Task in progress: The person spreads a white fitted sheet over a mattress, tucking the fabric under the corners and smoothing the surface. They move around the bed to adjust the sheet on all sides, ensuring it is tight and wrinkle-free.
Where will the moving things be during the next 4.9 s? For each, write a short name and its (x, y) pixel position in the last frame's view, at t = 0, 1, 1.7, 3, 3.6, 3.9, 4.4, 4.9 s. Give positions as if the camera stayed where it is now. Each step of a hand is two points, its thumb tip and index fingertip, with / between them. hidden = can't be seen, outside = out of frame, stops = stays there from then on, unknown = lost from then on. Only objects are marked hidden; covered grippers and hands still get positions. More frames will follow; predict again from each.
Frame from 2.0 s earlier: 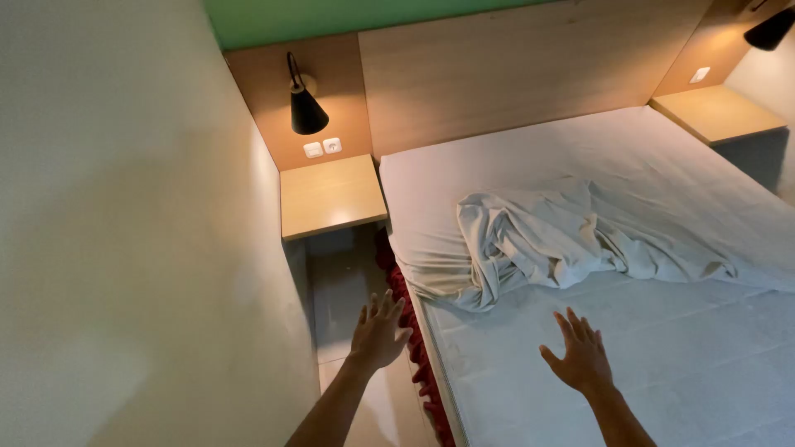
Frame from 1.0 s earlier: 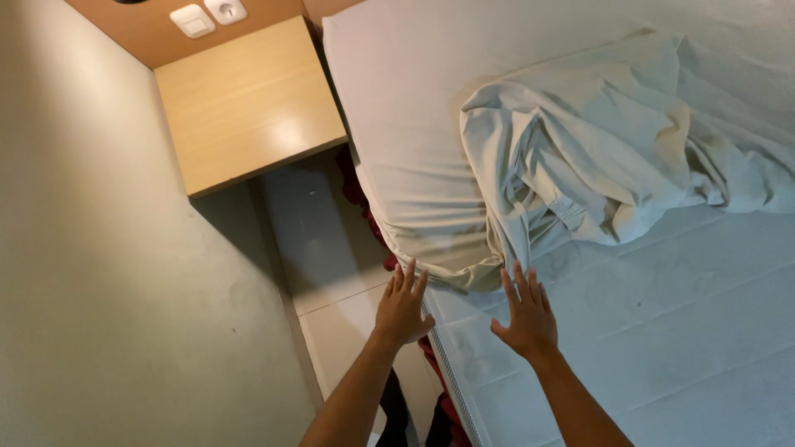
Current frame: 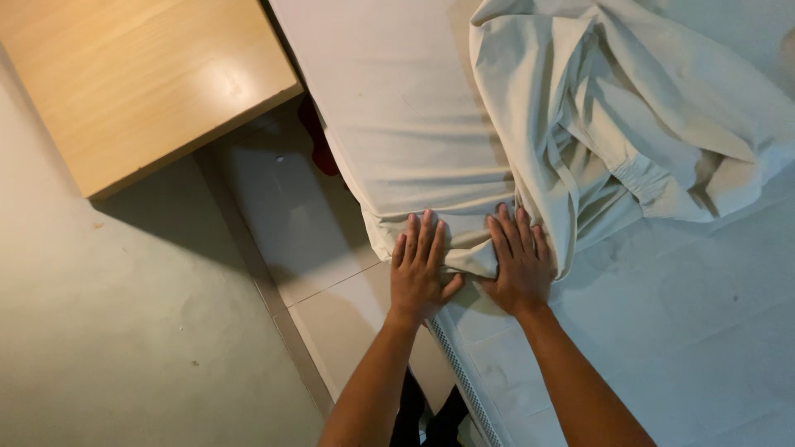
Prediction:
white fitted sheet: (578, 106) (571, 95) outside (746, 121) (786, 149) (790, 138) outside (762, 75)
left hand: (463, 275)/(438, 220) (459, 266)/(442, 218) (504, 187)/(523, 153) (402, 258)/(409, 239) (470, 333)/(454, 272) (503, 307)/(517, 242) (483, 292)/(506, 267) (470, 284)/(476, 264)
right hand: (475, 270)/(492, 217) (471, 259)/(495, 211) (548, 185)/(578, 110) (480, 266)/(494, 217) (525, 307)/(518, 254) (545, 306)/(541, 257) (567, 241)/(542, 194) (528, 266)/(517, 215)

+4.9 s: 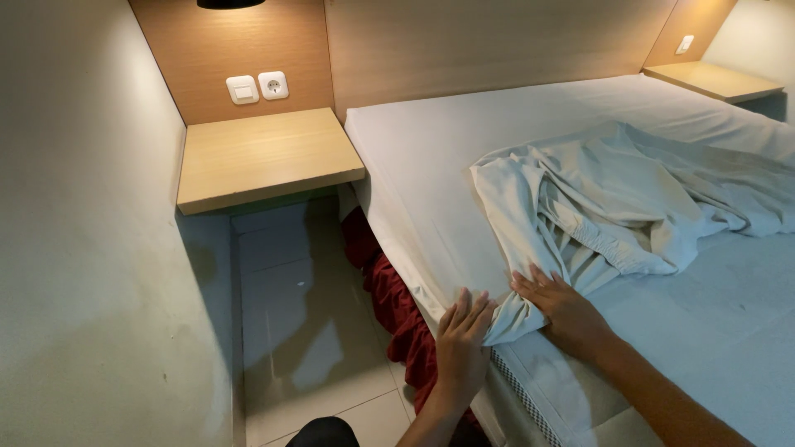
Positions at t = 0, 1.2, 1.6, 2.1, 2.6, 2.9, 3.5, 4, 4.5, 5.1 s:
white fitted sheet: (586, 180) (576, 187) (579, 186) (590, 184) (592, 184) (592, 188) (602, 188) (606, 181) (610, 180) (603, 183)
left hand: (489, 327)/(491, 302) (416, 339)/(420, 307) (470, 362)/(443, 300) (521, 320)/(505, 278) (512, 329)/(522, 296) (515, 331)/(539, 297) (522, 336)/(530, 300) (531, 321)/(510, 286) (521, 309)/(516, 296) (493, 370)/(492, 307)
right hand: (526, 322)/(510, 278) (480, 329)/(469, 281) (488, 331)/(472, 282) (550, 317)/(556, 242) (535, 289)/(507, 262) (545, 316)/(536, 275) (557, 323)/(529, 254) (539, 321)/(515, 280) (528, 322)/(504, 278) (533, 352)/(509, 298)

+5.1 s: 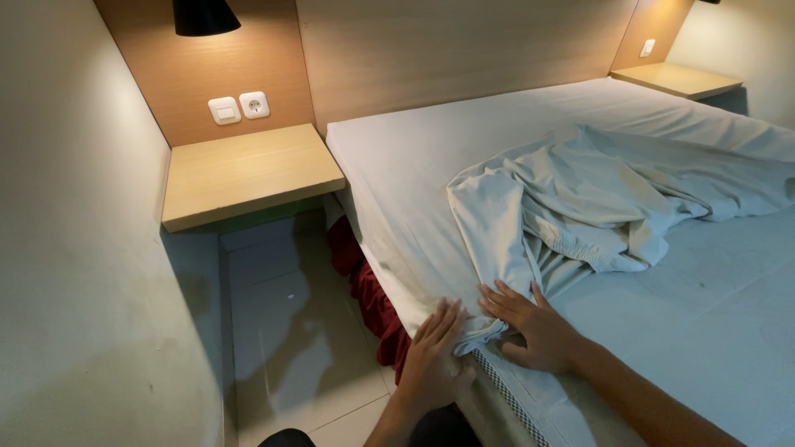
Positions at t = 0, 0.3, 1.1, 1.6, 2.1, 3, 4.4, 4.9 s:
white fitted sheet: (553, 180) (542, 186) (550, 191) (557, 191) (549, 195) (546, 197) (543, 236) (540, 245)
left hand: (467, 369)/(461, 307) (437, 340)/(424, 291) (481, 339)/(461, 288) (497, 318)/(502, 287) (500, 338)/(515, 313) (505, 348)/(509, 301) (508, 383)/(518, 345) (532, 371)/(505, 334)
right hand: (505, 348)/(479, 297) (476, 328)/(462, 275) (482, 331)/(468, 283) (536, 314)/(530, 256) (527, 317)/(500, 283) (532, 331)/(528, 272) (574, 379)/(557, 341) (569, 379)/(570, 332)

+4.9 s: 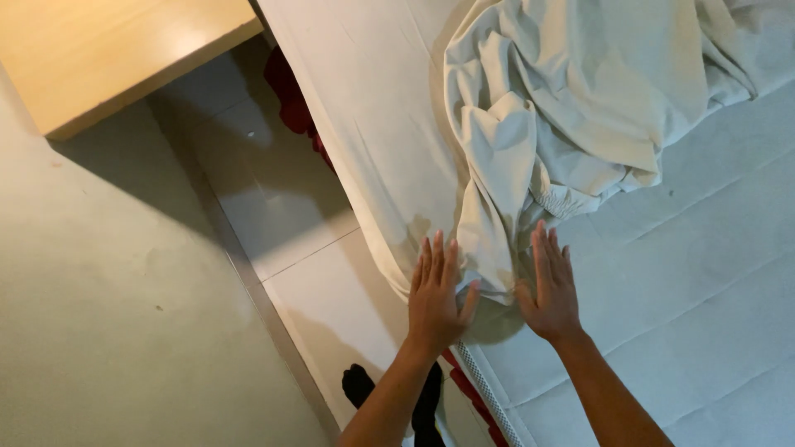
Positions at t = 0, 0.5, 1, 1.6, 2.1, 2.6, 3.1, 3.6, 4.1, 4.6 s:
white fitted sheet: (528, 93) (519, 121) (521, 121) (509, 118) (504, 93) (511, 103) (515, 96) (527, 105) (518, 109) (507, 107)
left hand: (476, 283)/(451, 239) (479, 288)/(449, 248) (473, 288)/(446, 249) (471, 289)/(441, 253) (453, 260)/(451, 230) (459, 305)/(464, 279) (462, 296)/(440, 259) (457, 267)/(438, 231) (420, 275)/(422, 239) (407, 282)/(410, 264)
right hand: (522, 282)/(538, 232) (470, 258)/(461, 206) (465, 244)/(462, 208) (462, 242)/(453, 214) (474, 225)/(466, 204) (494, 305)/(493, 281) (514, 274)/(519, 244) (475, 250)/(488, 212) (475, 246)/(486, 208) (427, 292)/(447, 241)

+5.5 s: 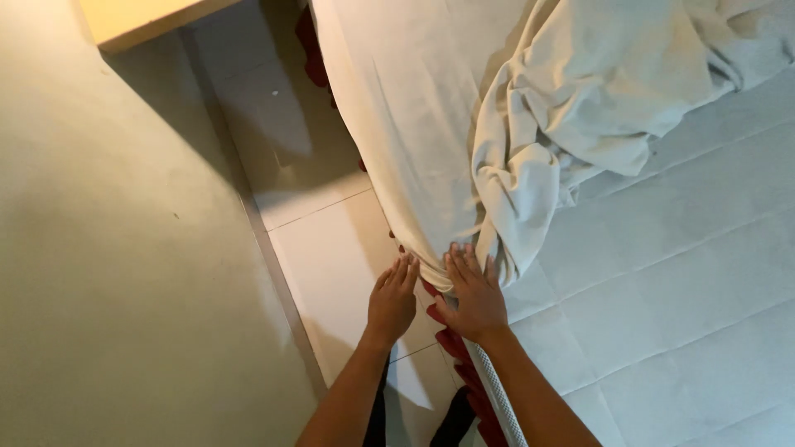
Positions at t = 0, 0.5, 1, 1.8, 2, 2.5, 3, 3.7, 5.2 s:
white fitted sheet: (534, 93) outside stops
left hand: (403, 291)/(414, 258) (450, 348)/(455, 294) outside unknown
right hand: (439, 297)/(448, 253) (586, 345)/(607, 289) outside unknown

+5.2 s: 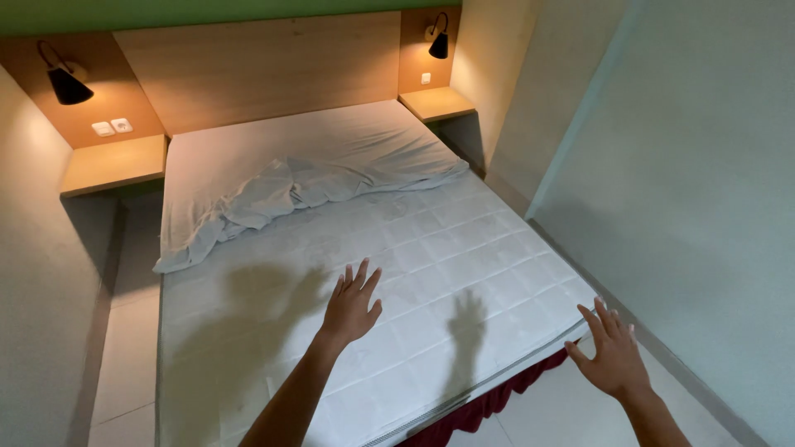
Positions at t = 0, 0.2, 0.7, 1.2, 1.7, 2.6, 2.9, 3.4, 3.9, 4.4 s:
left hand: (378, 302)/(377, 270) (411, 284)/(407, 252) (468, 265)/(456, 235) (492, 212)/(476, 189) (495, 174)/(478, 158) (483, 158)/(467, 146) (476, 155)/(460, 143) (448, 155)/(431, 143) (428, 153)/(410, 142) (410, 175)/(392, 167)
right hand: (567, 345)/(581, 306) (591, 313)/(602, 279) (613, 275)/(619, 245) (620, 218)/(622, 191) (595, 175)/(596, 152) (546, 147)/(542, 128) (531, 143)/(525, 125) (497, 128)/(490, 112) (457, 128)/(448, 113) (421, 155)/(409, 143)

